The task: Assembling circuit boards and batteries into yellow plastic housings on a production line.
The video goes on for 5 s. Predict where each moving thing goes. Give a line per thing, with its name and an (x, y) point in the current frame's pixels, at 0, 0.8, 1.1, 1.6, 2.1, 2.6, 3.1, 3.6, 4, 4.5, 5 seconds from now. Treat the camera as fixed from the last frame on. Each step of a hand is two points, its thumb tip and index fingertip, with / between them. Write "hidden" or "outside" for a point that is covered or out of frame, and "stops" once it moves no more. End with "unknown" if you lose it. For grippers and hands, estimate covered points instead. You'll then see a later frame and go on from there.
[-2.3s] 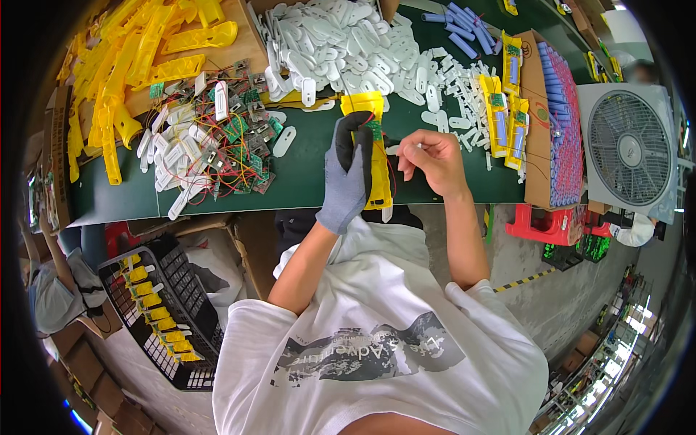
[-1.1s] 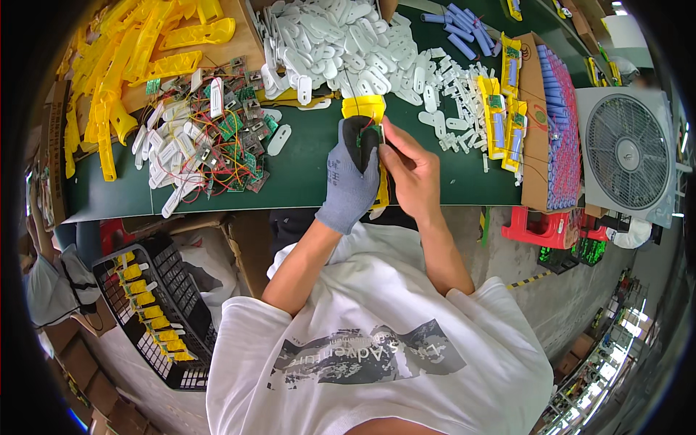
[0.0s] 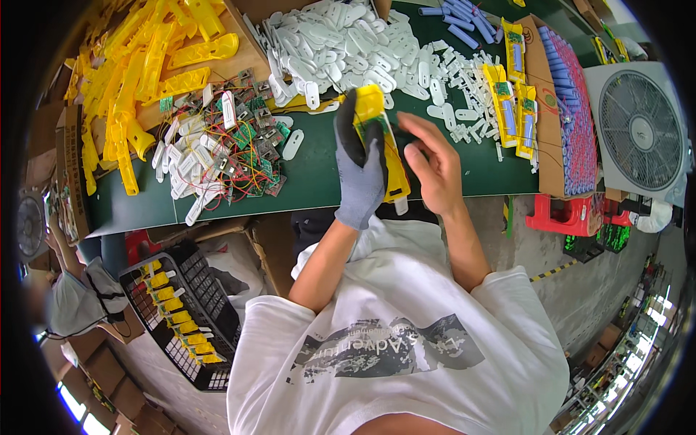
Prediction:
yellow plastic housing with circuit board: (383, 144) (353, 140) (342, 147) (384, 148) (408, 141) (401, 144) (401, 147) (392, 139) (395, 144) (400, 137) (399, 144)
purple cylindrical battery: hidden hidden hidden hidden hidden hidden hidden hidden (479, 29) (428, 135) (418, 145)
left hand: (368, 131)/(350, 96) (344, 120)/(323, 103) (319, 137)/(318, 126) (351, 135)/(360, 129) (410, 171)/(419, 148) (398, 160)/(407, 147) (400, 166)/(404, 146) (380, 150)/(384, 143) (386, 154)/(389, 143) (387, 149)/(392, 135) (389, 156)/(394, 140)
right hand: (408, 145)/(403, 121) (380, 208)/(377, 200) (391, 165)/(389, 140) (436, 160)/(411, 146) (440, 144)/(425, 136) (420, 167)/(425, 146) (421, 167)/(427, 152) (449, 104)/(452, 83) (476, 38)/(481, 34) (426, 147)/(432, 129) (425, 157)/(424, 145)

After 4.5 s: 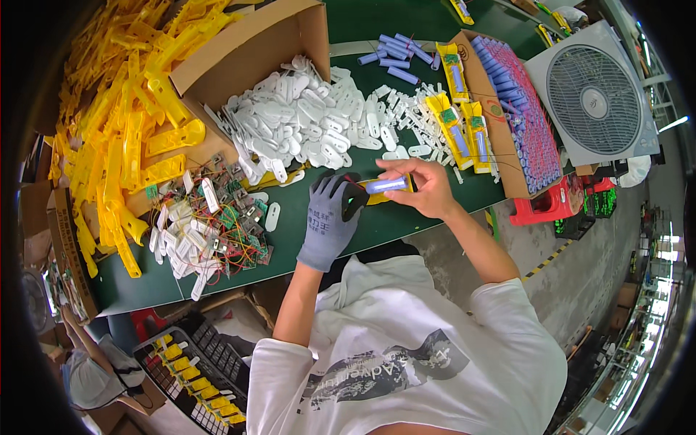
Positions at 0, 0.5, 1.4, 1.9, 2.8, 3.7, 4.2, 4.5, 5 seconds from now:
yellow plastic housing with circuit board: (364, 191) (365, 198) (357, 204) (357, 204) (357, 207) (381, 138) (351, 32) outside outside
purple cylindrical battery: (387, 185) (381, 195) (374, 199) (374, 199) (371, 205) (404, 145) (384, 68) (374, 35) outside
small white plastic piece: hidden hidden (392, 130) (434, 178) (395, 197) hidden hidden hidden hidden
yellow plastic housing: hidden hidden hidden hidden hidden hidden hidden (156, 106) (118, 152)
left hand: (355, 204)/(357, 192) (358, 210)/(359, 196) (355, 213)/(351, 199) (358, 214)/(355, 198) (351, 218)/(349, 202) (341, 225)/(308, 189) (159, 177)/(157, 163) (183, 112)/(157, 98) (142, 166)/(146, 140)
right hand: (388, 195)/(390, 178) (391, 203)/(387, 193) (397, 132)/(397, 127) (438, 172)/(439, 167) (396, 208)/(393, 192) (412, 165)/(412, 135) (351, 9)/(365, 8) (344, 9)/(359, 3) (417, 211)/(414, 208)

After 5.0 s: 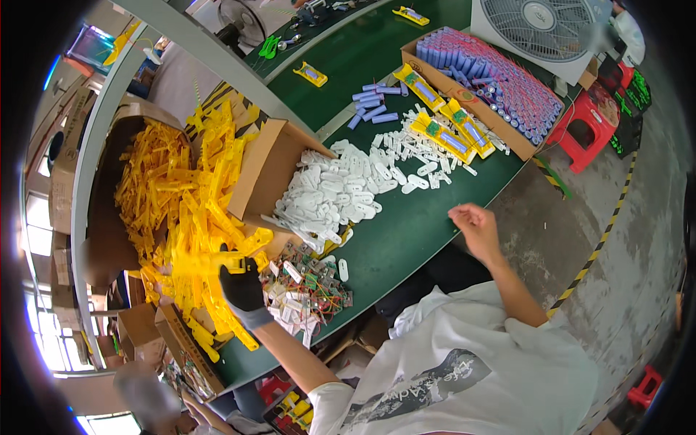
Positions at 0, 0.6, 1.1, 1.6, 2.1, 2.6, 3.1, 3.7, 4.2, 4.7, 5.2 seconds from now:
yellow plastic housing: (209, 263) (364, 334) (366, 314) (360, 307) (349, 276) (376, 267) (353, 256) (355, 266) (395, 262) (399, 247) (428, 251)
green circuit board with wires: hidden (331, 262) (335, 263) (339, 198) (409, 229) (414, 244) (447, 308) (450, 303) (419, 244) (420, 260) (433, 265)
left hand: (231, 266)/(227, 249) (373, 320)/(357, 314) (384, 313)/(374, 303) (369, 288)/(355, 285) (379, 265)/(356, 251) (403, 266)/(368, 254) (386, 256)/(361, 252) (390, 273)/(356, 265) (432, 261)/(404, 255) (427, 263)/(408, 241) (433, 276)/(419, 230)
right hand: (453, 216)/(450, 214) (339, 267)/(334, 256) (337, 266)/(333, 254) (339, 200)/(329, 189) (398, 214)/(419, 222) (398, 232)/(421, 244) (454, 228)/(457, 242) (446, 271)/(443, 269) (440, 235)/(431, 247) (464, 222)/(453, 225) (440, 272)/(434, 265)

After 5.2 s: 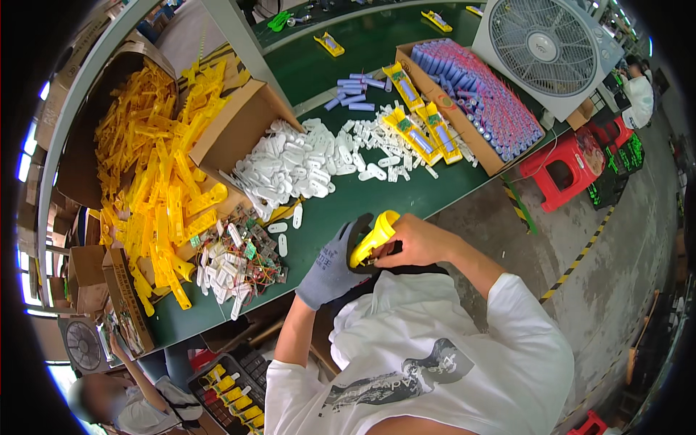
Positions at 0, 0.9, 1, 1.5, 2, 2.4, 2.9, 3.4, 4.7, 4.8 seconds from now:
yellow plastic housing: (373, 239) (345, 224) (346, 224) (348, 223) (346, 223) (351, 223) (355, 226) (349, 229) (352, 249) (351, 248)
green circuit board with wires: (375, 253) (338, 208) (339, 209) (346, 208) (344, 208) (345, 209) (348, 212) (341, 215) hidden hidden
yellow housing with battery and board: (403, 86) (403, 86) (403, 86) (403, 86) (403, 86) (403, 86) (403, 86) (403, 86) (408, 21) (407, 26)
left hand: (374, 266)/(368, 215) (328, 218)/(345, 211) (328, 218)/(346, 213) (330, 218)/(345, 213) (330, 217)/(343, 210) (339, 218)/(345, 210) (344, 225)/(346, 219) (332, 225)/(316, 210) (360, 249)/(351, 233) (359, 250)/(351, 234)
right hand: (381, 262)/(377, 255) (348, 206)/(343, 202) (350, 207)/(345, 203) (355, 207)/(350, 202) (354, 205)/(349, 201) (356, 208)/(352, 198) (356, 210)/(355, 205) (351, 214)/(355, 216) (411, 29)/(416, 23) (412, 30)/(417, 25)

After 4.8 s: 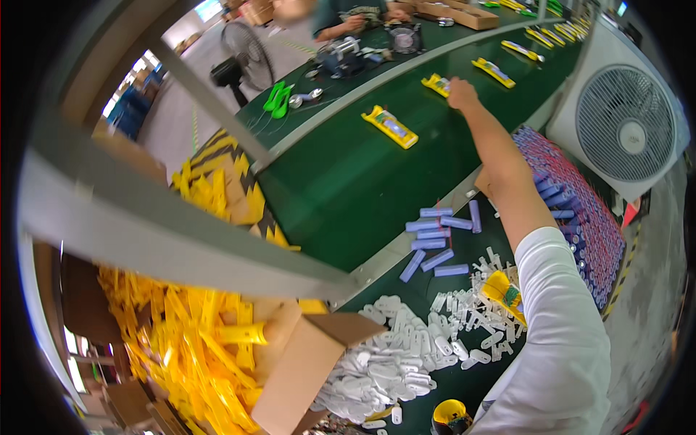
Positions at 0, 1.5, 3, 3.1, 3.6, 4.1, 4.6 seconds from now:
yellow plastic housing: (449, 415) (451, 388) (463, 386) (468, 384) (458, 396) (467, 392) (489, 361)
green circuit board with wires: hidden (442, 381) hidden hidden (456, 389) (464, 387) hidden
yellow housing with battery and board: (442, 87) (461, 87) stops
yellow housing with battery and board: (507, 297) (507, 297) (350, 159) (355, 149) stops
yellow housing with battery and board: (533, 261) (533, 261) (533, 261) (533, 261) (529, 271) (423, 226) (283, 206)
left hand: (457, 415)/(446, 401) (448, 384)/(437, 374) (465, 393)/(458, 380) (472, 390)/(467, 376) (465, 392)/(461, 378) (466, 392)/(462, 378) (490, 386)/(494, 367)
right hand: (449, 93)/(453, 85) (454, 377)/(458, 375) (345, 170)/(358, 150) (361, 153)/(379, 133) (533, 303)/(549, 280) (425, 246)/(434, 221) (284, 214)/(309, 203)

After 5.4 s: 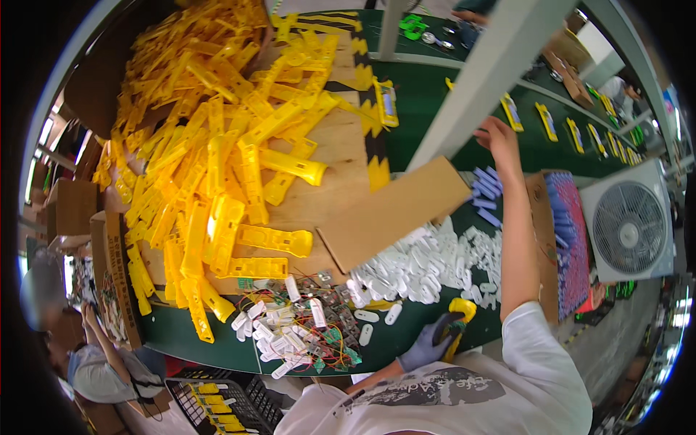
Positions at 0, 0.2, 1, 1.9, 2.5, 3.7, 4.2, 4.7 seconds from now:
yellow plastic housing: (457, 326) (453, 308) (456, 261) (438, 287) (412, 288) (434, 290) (412, 310) (438, 320)
green circuit board with wires: hidden hidden (459, 243) (443, 274) (426, 279) (442, 277) (409, 297) (434, 303)
left hand: (454, 334)/(459, 314) (445, 312)/(451, 291) (462, 251)/(460, 234) (433, 277)/(436, 259) (412, 268)/(410, 258) (433, 274)/(433, 262) (411, 312)/(407, 302) (426, 303)/(426, 299)
right hand: (485, 114)/(477, 118) (526, 272)/(505, 273) (478, 323)/(479, 313) (476, 312)/(471, 333) (458, 340)/(454, 330) (465, 327)/(463, 325) (433, 334)/(426, 308) (449, 349)/(438, 324)

